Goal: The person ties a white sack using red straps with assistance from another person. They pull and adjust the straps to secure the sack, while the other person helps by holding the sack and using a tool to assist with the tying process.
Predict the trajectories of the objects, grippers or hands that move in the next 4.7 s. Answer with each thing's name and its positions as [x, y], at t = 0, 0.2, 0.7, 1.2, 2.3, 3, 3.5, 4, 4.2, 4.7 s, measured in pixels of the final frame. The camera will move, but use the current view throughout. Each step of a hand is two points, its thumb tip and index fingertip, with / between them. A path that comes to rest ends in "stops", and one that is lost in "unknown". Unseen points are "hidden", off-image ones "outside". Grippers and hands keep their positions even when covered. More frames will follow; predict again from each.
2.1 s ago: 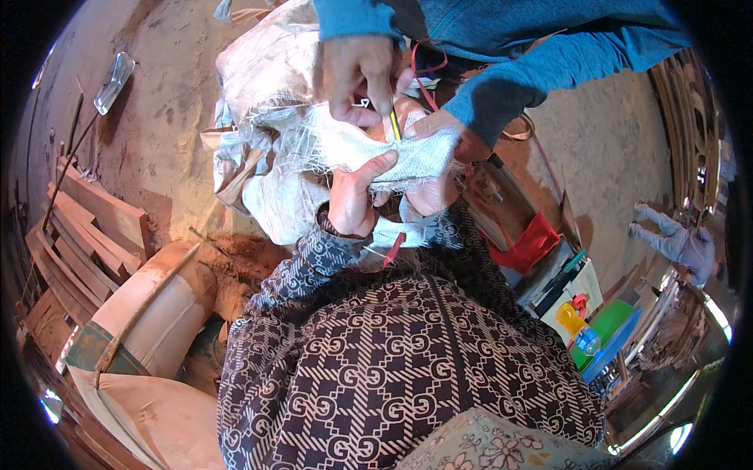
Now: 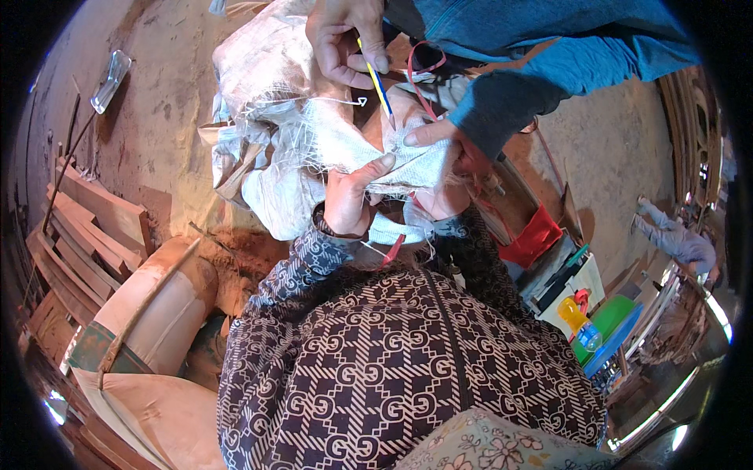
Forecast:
white woven sack: [320, 135] [321, 127] [323, 129] [324, 128] [323, 131] [322, 141] [303, 159] [300, 160] [300, 157] [323, 147]
red plastic strap: [394, 249] [394, 249] [394, 249] [394, 249] [406, 194] [414, 197] [418, 196] [418, 193] [417, 190] [411, 192]
left hand: [389, 160]/[387, 152] [389, 154]/[385, 150] [388, 148]/[384, 145] [381, 145]/[381, 144] [382, 150]/[379, 131] [385, 153]/[384, 138] [383, 153]/[384, 145] [379, 151]/[384, 148] [379, 149]/[383, 142] [378, 149]/[379, 142]
right hand: [399, 144]/[386, 155] [422, 139]/[399, 127] [399, 168]/[407, 130] [417, 159]/[408, 131] [411, 163]/[408, 137] [412, 156]/[404, 147] [415, 156]/[409, 149] [411, 153]/[416, 134] [409, 154]/[409, 132] [404, 159]/[395, 144]

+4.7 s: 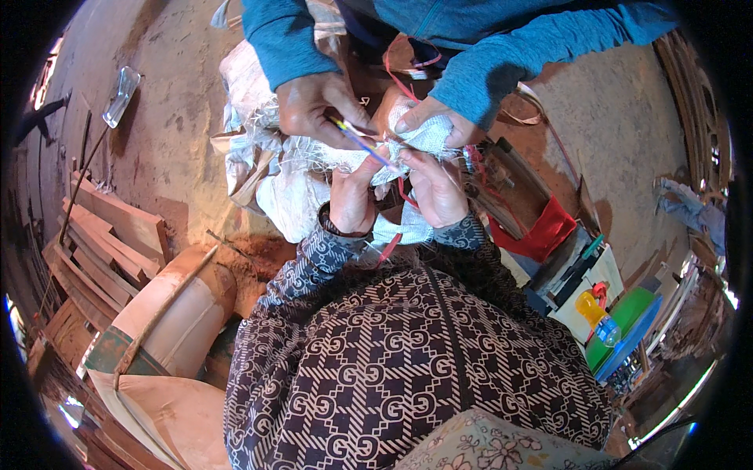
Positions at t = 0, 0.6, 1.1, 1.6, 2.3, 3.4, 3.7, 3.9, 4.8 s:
white woven sack: [324, 153] [288, 166] [329, 119] [327, 118] [285, 109] [305, 107] [314, 104] [322, 97] [352, 133]
red plastic strap: [404, 190] [410, 183] [413, 184] [410, 182] [379, 248] [377, 254] [403, 210] [421, 178] [367, 87]
left hand: [378, 152]/[379, 145] [371, 171]/[367, 173] [366, 149]/[369, 135] [369, 151]/[377, 140] [387, 156]/[375, 154] [402, 154]/[385, 147] [395, 143]/[380, 142] [388, 133]/[382, 131] [308, 72]/[313, 67]
right hand: [404, 160]/[395, 146] [408, 158]/[406, 144] [406, 153]/[402, 135] [403, 152]/[400, 130] [408, 152]/[426, 118] [413, 151]/[417, 135] [411, 153]/[416, 130] [413, 146]/[415, 125] [423, 154]/[420, 132]

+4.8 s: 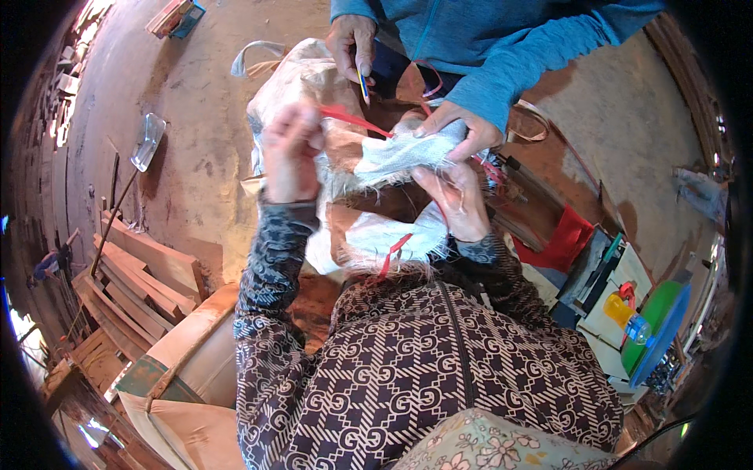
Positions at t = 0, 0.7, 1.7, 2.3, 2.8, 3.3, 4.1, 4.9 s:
white woven sack: [359, 164] [379, 167] [379, 167] [379, 167] [379, 167] [379, 167] [379, 167] [354, 160]
red plastic strap: [347, 119] [323, 111] [482, 169] [501, 170] [502, 173] [478, 139] [429, 143] [434, 169]
left hand: [304, 112]/[308, 108] [102, 246]/[95, 246] [255, 122]/[254, 114] [325, 135]/[311, 117] [121, 149]/[126, 145] [91, 195]/[99, 193] [212, 279]/[191, 273] [430, 222]/[428, 201]
right hand: [417, 172]/[412, 154] [540, 169]/[533, 157] [523, 214]/[518, 214] [576, 238]/[571, 234] [589, 254]/[581, 255] [631, 206]/[622, 207] [571, 130]/[566, 133] [463, 195]/[464, 181]

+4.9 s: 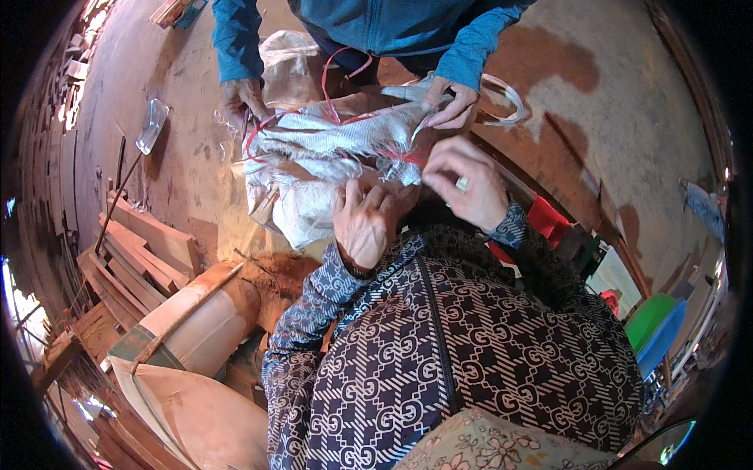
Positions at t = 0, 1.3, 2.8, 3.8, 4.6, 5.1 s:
white woven sack: [335, 147] [337, 165] [327, 150] [324, 181] [327, 162] [333, 148]
red plastic strap: [402, 156] [456, 157] [418, 193] [382, 189] [393, 220] [355, 227]
left hand: [399, 208]/[397, 187] [397, 201]/[400, 194] [380, 148]/[382, 139] [384, 204]/[391, 191] [347, 180]/[387, 173] [370, 163]/[391, 163]
right hand: [431, 183]/[432, 169] [601, 142]/[596, 140] [506, 157]/[489, 179] [406, 171]/[403, 165] [434, 232]/[423, 226] [389, 282]/[390, 278]

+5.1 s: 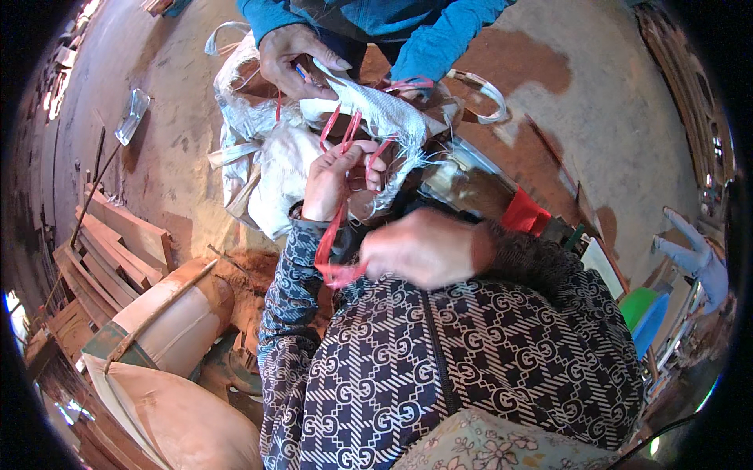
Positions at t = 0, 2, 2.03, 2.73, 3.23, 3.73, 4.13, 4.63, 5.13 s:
white woven sack: [318, 129] [307, 151] [306, 154] [316, 155] [340, 144] [323, 156] [323, 156] [323, 134] [317, 136]
red plastic strap: [339, 211] [394, 165] [390, 168] [391, 194] [384, 164] [371, 194] [373, 194] [386, 144] [389, 147]
left hand: [356, 145]/[378, 147] [386, 184]/[397, 183] [385, 192]/[396, 191] [374, 208]/[387, 221] [386, 174]/[392, 198] [369, 206]/[379, 210] [357, 227]/[371, 214] [375, 188]/[388, 193] [371, 206]/[382, 212]
right hand: [377, 269]/[378, 266] [407, 139]/[412, 119] [401, 140]/[410, 127] [402, 180]/[386, 169] [388, 278]/[385, 273] [394, 195]/[394, 184] [385, 193]/[383, 185] [439, 107]/[421, 104] [461, 92]/[465, 103]

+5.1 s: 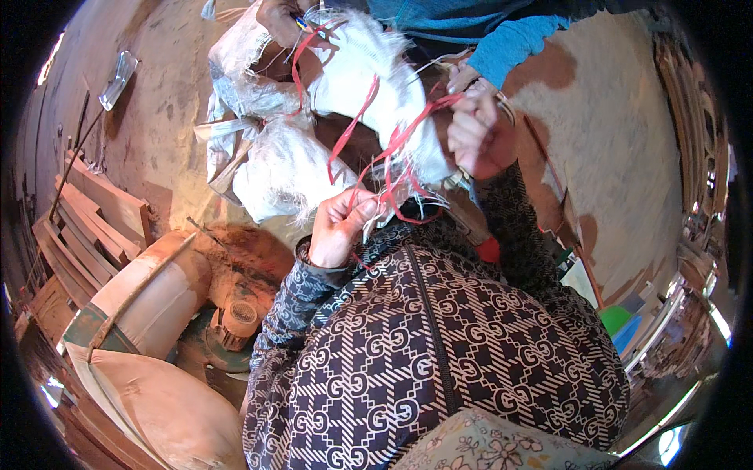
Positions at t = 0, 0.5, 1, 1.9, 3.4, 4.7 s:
white woven sack: [324, 123] [310, 140] [307, 146] [312, 144] [310, 149] [315, 114]
red plastic strap: [398, 143] [413, 204] [371, 191] [333, 184] [394, 216] [393, 183]
left hand: [373, 202]/[382, 207] [364, 271]/[367, 270] [324, 283]/[351, 286] [140, 368]/[158, 369] [385, 312]/[391, 296] [327, 118]/[354, 125]
right hand: [478, 98]/[482, 112] [464, 82]/[459, 102] [425, 72]/[410, 84] [392, 71]/[395, 89] [424, 61]/[411, 83] [448, 95]/[432, 98]

